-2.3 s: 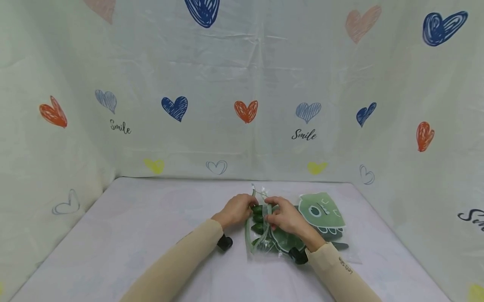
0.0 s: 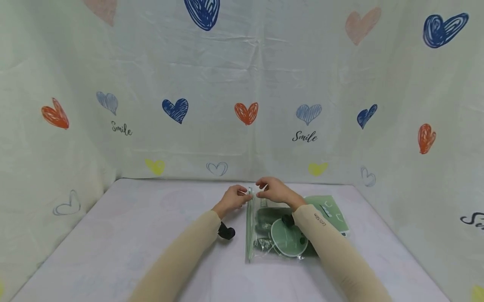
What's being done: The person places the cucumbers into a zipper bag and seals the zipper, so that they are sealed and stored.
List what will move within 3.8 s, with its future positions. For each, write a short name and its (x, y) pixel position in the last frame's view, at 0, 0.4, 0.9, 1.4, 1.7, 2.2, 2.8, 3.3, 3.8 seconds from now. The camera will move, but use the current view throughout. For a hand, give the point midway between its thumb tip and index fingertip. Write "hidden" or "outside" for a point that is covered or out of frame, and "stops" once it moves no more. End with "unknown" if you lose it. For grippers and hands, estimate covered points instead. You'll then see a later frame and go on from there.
left hand: (247, 195) (248, 195) (251, 192) (252, 190) (252, 193) (249, 207) (247, 228) (246, 239) (246, 249)

